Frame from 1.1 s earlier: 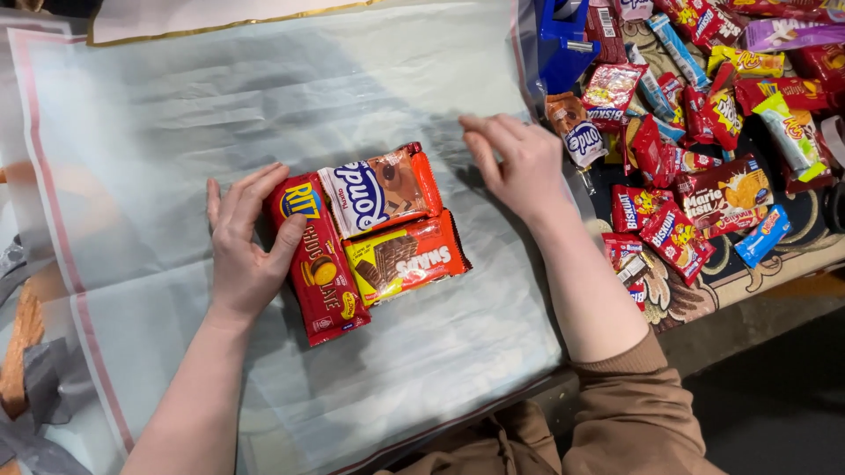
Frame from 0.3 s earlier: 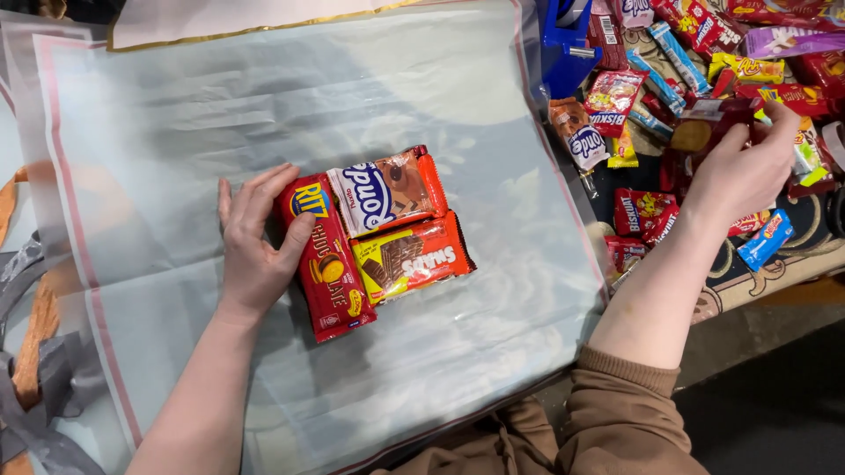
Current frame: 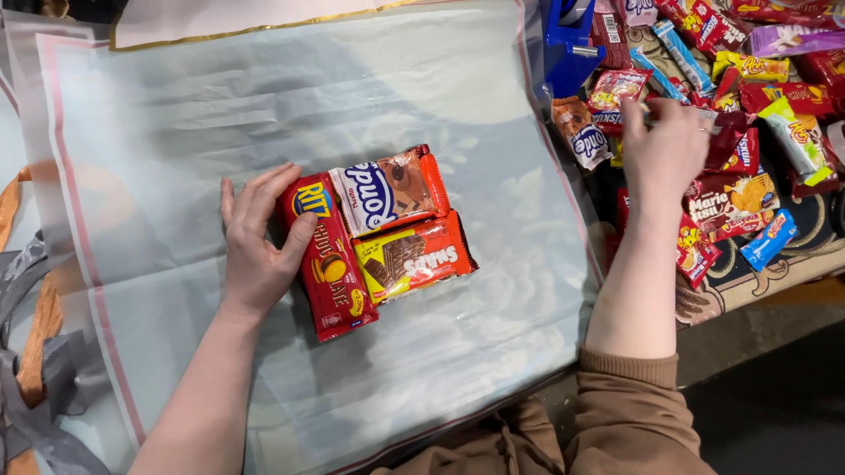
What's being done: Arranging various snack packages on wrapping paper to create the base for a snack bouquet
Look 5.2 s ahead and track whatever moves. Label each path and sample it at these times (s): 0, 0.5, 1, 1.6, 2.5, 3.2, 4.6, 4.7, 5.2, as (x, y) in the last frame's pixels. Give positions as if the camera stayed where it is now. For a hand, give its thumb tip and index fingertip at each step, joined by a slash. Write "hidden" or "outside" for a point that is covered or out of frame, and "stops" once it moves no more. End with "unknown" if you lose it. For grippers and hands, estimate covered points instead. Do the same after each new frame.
brown and white Ronde chocolate packet: (581, 133) (582, 127) (526, 185) (527, 183) (527, 183) (527, 183) (423, 259) (425, 259) (415, 263)
dark red round-biscuit packet: (720, 136) (681, 143) stops
right hand: (637, 102)/(650, 108) (560, 155)/(592, 112) (533, 173)/(530, 158) (558, 130)/(553, 127) (624, 136)/(630, 127) (629, 123)/(639, 115) (458, 309)/(442, 235) (452, 299)/(437, 237) (436, 288)/(423, 242)

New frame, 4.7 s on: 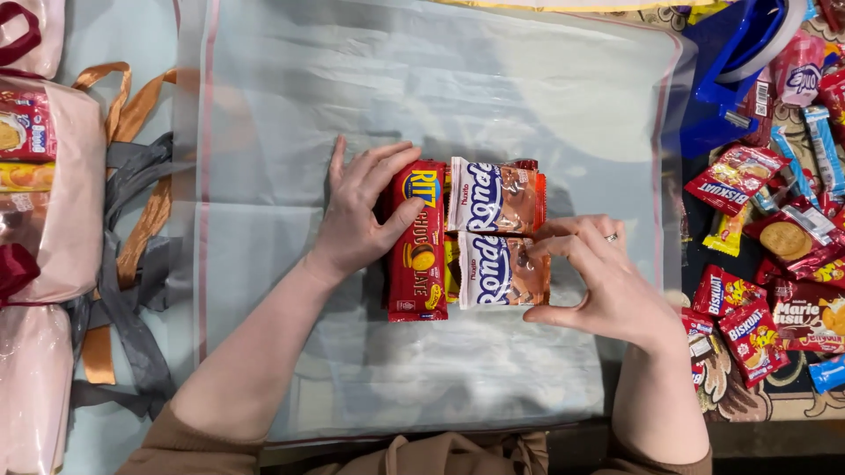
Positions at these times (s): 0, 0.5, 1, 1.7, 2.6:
right hand: (522, 319)/(531, 256) (510, 303)/(518, 258) (528, 309)/(534, 258) (514, 182)/(518, 167) (533, 169)/(536, 162)

